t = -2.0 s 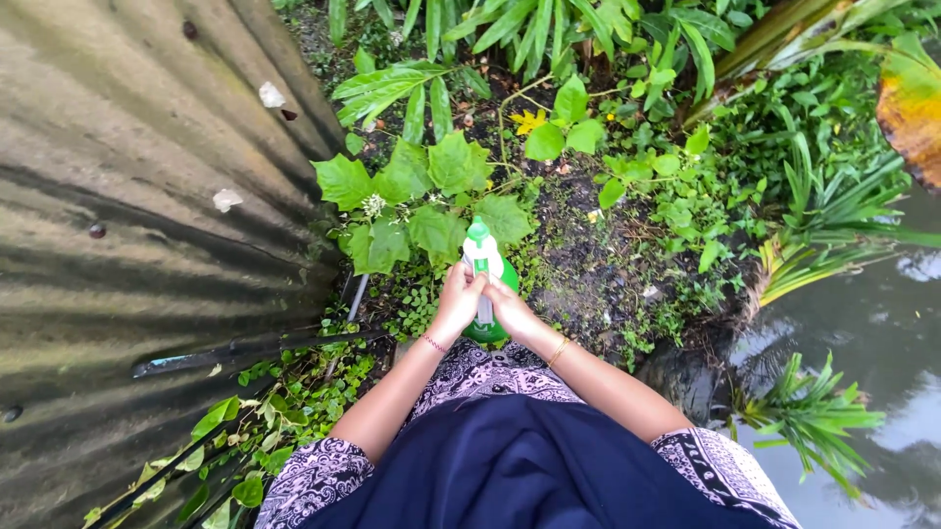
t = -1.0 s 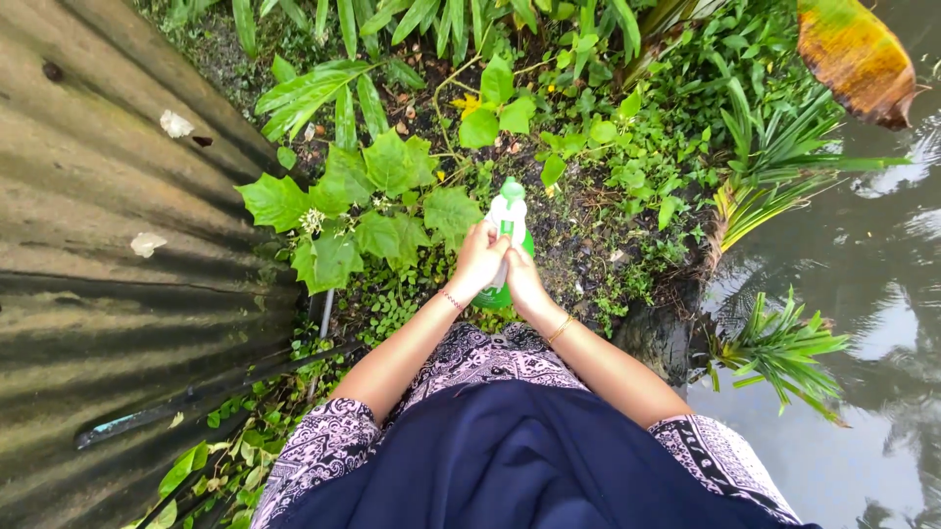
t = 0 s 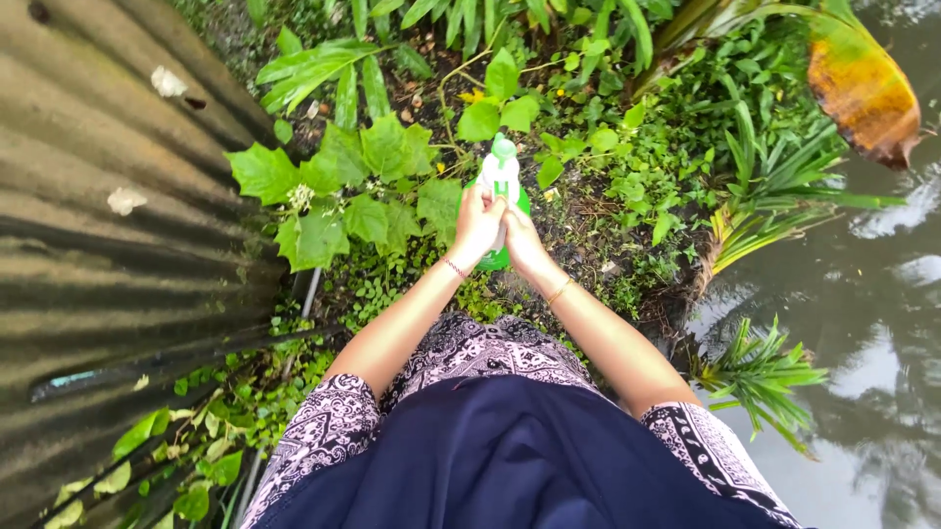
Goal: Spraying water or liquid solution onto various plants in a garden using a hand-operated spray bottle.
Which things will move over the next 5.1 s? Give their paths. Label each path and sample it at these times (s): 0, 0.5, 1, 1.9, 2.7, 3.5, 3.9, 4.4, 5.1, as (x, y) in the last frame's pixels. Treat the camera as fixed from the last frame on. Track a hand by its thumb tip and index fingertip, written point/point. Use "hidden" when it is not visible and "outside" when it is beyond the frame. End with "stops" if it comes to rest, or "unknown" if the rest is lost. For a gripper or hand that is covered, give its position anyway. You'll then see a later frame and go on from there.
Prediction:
green and white spray bottle: (498, 197) (421, 192) (340, 212) (370, 282) (484, 296) (695, 334) (707, 326) (725, 256) (722, 162)
left hand: (507, 199)/(497, 201) (423, 190)/(419, 194) (343, 214)/(341, 219) (378, 285)/(374, 288) (491, 301)/(487, 301) (696, 339)/(686, 340) (704, 339)/(696, 332) (716, 264)/(706, 263) (711, 174)/(705, 174)
right hand: (487, 210)/(478, 194) (417, 205)/(405, 193) (335, 230)/(320, 218) (358, 298)/(354, 285) (477, 305)/(469, 295) (700, 345)/(683, 340) (712, 343)/(701, 338) (736, 257)/(721, 254) (729, 153)/(712, 160)

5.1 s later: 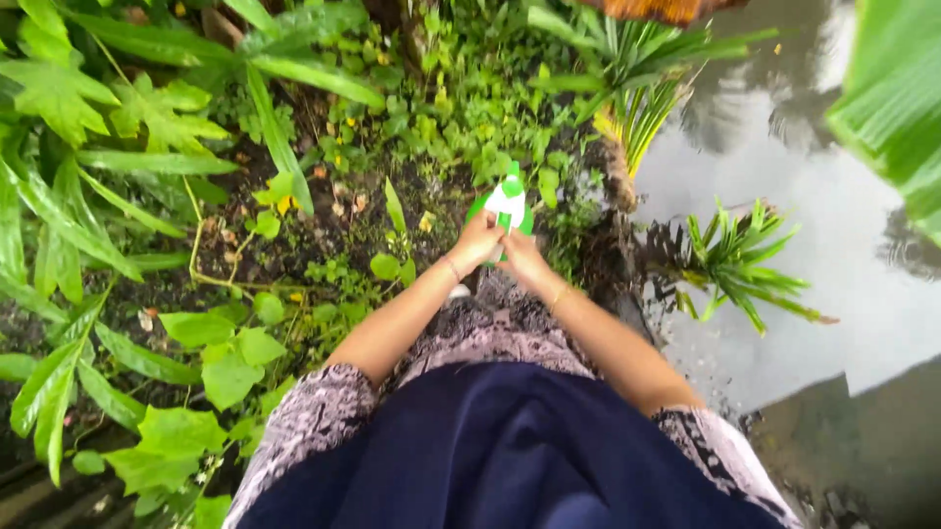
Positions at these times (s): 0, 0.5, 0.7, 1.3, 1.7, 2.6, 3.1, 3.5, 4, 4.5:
green and white spray bottle: (504, 216) (507, 184) (510, 177) (482, 147) (448, 143) (238, 120) (188, 123) (186, 83) outside outside
left hand: (506, 231)/(502, 226) (515, 181)/(510, 183) (516, 168)/(512, 171) (485, 140)/(483, 146) (450, 146)/(451, 153) (269, 131)/(271, 139) (211, 128)/(211, 134) (207, 87)/(200, 101) outside outside
right hand: (496, 227)/(490, 227) (502, 176)/(499, 181) (510, 167)/(506, 174) (475, 137)/(475, 145) (443, 146)/(439, 149) (254, 137)/(255, 156) (219, 134)/(212, 147) (231, 96)/(221, 105) outside outside

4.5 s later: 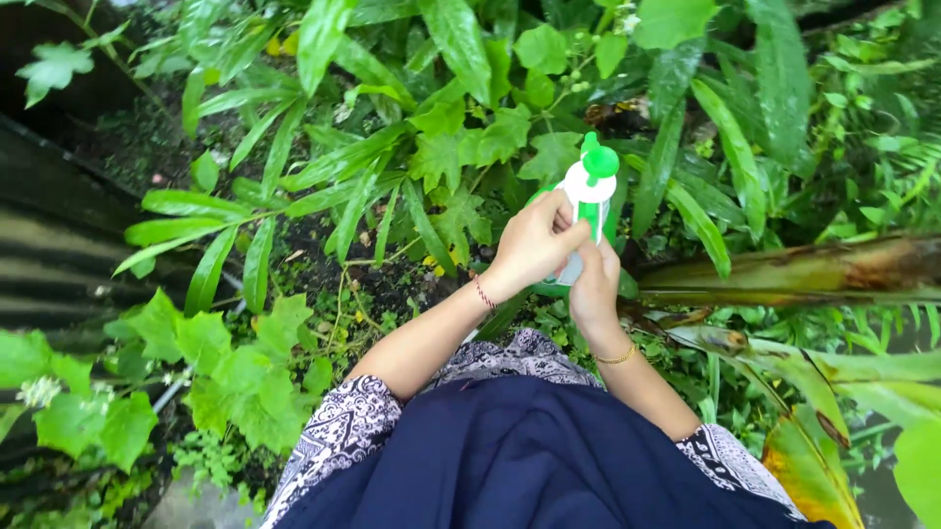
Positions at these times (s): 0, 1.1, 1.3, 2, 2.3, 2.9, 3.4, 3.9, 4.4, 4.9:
green and white spray bottle: (579, 215) (412, 258) (402, 263) (418, 239) (425, 231) (441, 235) (450, 235) (464, 235) (468, 237) (486, 233)
left hand: (585, 235)/(566, 232) (419, 272)/(413, 276) (406, 273)/(400, 277) (422, 255)/(416, 258) (430, 251)/(424, 255) (444, 255)/(442, 256) (457, 259)/(454, 259) (470, 261)/(465, 260) (476, 265)/(466, 264) (492, 257)/(481, 259)
right hand: (583, 237)/(572, 239) (417, 277)/(409, 291) (409, 277)/(400, 291) (421, 261)/(405, 267) (429, 259)/(411, 264) (445, 262)/(420, 266) (461, 264)/(440, 268) (469, 269)/(447, 252) (480, 273)/(460, 267) (494, 264)/(475, 269)

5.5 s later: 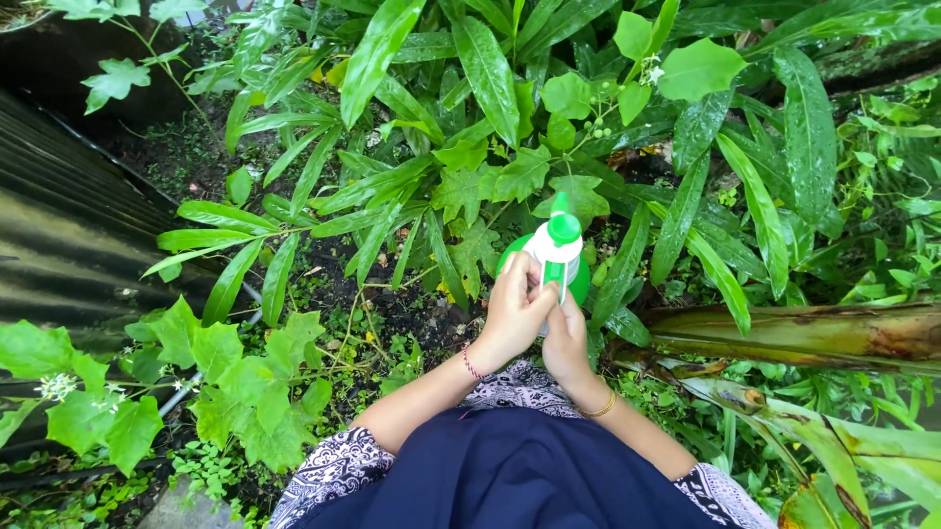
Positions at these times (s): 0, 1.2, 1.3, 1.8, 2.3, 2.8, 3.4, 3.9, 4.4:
green and white spray bottle: (551, 260) (596, 272) (593, 271) (546, 260) (491, 276) (449, 274) (454, 256) (499, 247) (538, 255)
left hand: (552, 288)/(542, 284) (601, 300)/(585, 295) (598, 301)/(582, 296) (552, 291)/(538, 291) (497, 301)/(484, 304) (461, 298)/(451, 304) (470, 283)/(455, 288) (505, 277)/(494, 278) (548, 286)/(530, 286)
right hand: (551, 293)/(531, 300) (593, 307)/(571, 311) (592, 307)/(569, 311) (546, 297)/(525, 304) (494, 306)/(479, 315) (456, 304)/(445, 321) (470, 286)/(452, 301) (505, 282)/(486, 296) (543, 285)/(520, 297)

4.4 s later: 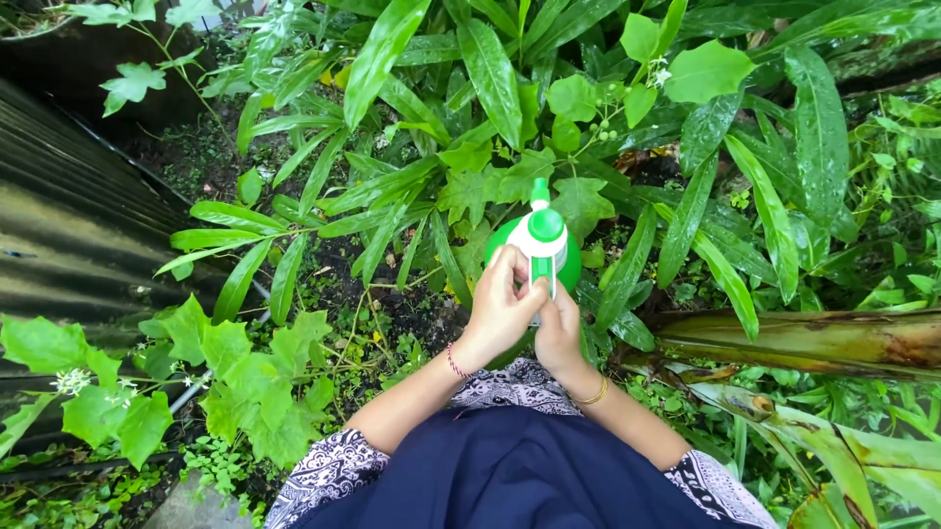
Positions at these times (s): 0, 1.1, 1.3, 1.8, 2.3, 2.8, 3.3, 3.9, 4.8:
green and white spray bottle: (538, 253) (468, 245) (456, 246) (470, 250) (478, 263) (478, 267) (484, 266) (496, 275) (482, 270)
left hand: (547, 284)/(529, 284) (476, 266)/(466, 266) (471, 269)/(460, 270) (480, 275)/(469, 275) (489, 284)/(479, 284) (492, 289)/(480, 289) (496, 290)/(488, 288) (506, 299)/(496, 297) (493, 292)/(483, 293)
right hand: (543, 283)/(521, 295) (477, 281)/(477, 296) (467, 284)/(461, 296) (476, 282)/(454, 278) (484, 291)/(463, 275) (488, 297)/(472, 306) (492, 294)/(474, 279) (503, 303)/(485, 288) (490, 299)/(471, 292)

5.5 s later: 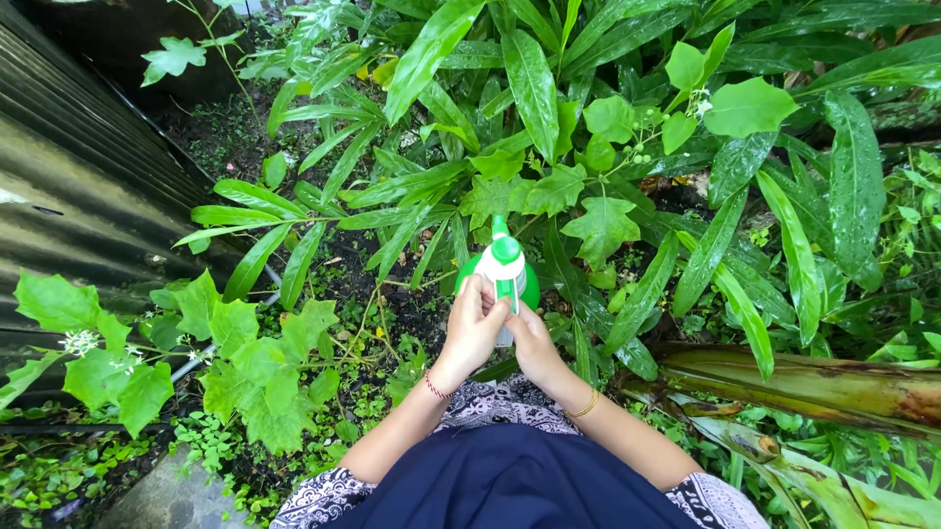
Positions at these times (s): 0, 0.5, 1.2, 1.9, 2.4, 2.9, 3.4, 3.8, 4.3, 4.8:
green and white spray bottle: (500, 278) (496, 276) (507, 280) (512, 281) (531, 284) (569, 295) (591, 293) (592, 281) (568, 272) (511, 271)
left hand: (507, 305)/(496, 305) (506, 303)/(494, 302) (514, 308)/(503, 304) (516, 311)/(504, 307) (534, 315)/(522, 311) (568, 324)/(557, 316) (594, 320)/(580, 313) (593, 310)/(578, 303) (570, 306)/(556, 301) (511, 302)/(501, 299)
right hand: (506, 309)/(486, 299) (504, 306)/(485, 297) (513, 311)/(494, 300) (512, 311)/(492, 301) (533, 317)/(514, 307) (561, 329)/(544, 318) (587, 328)/(567, 314) (586, 310)/(568, 315) (566, 307)/(548, 312) (511, 304)/(496, 316)

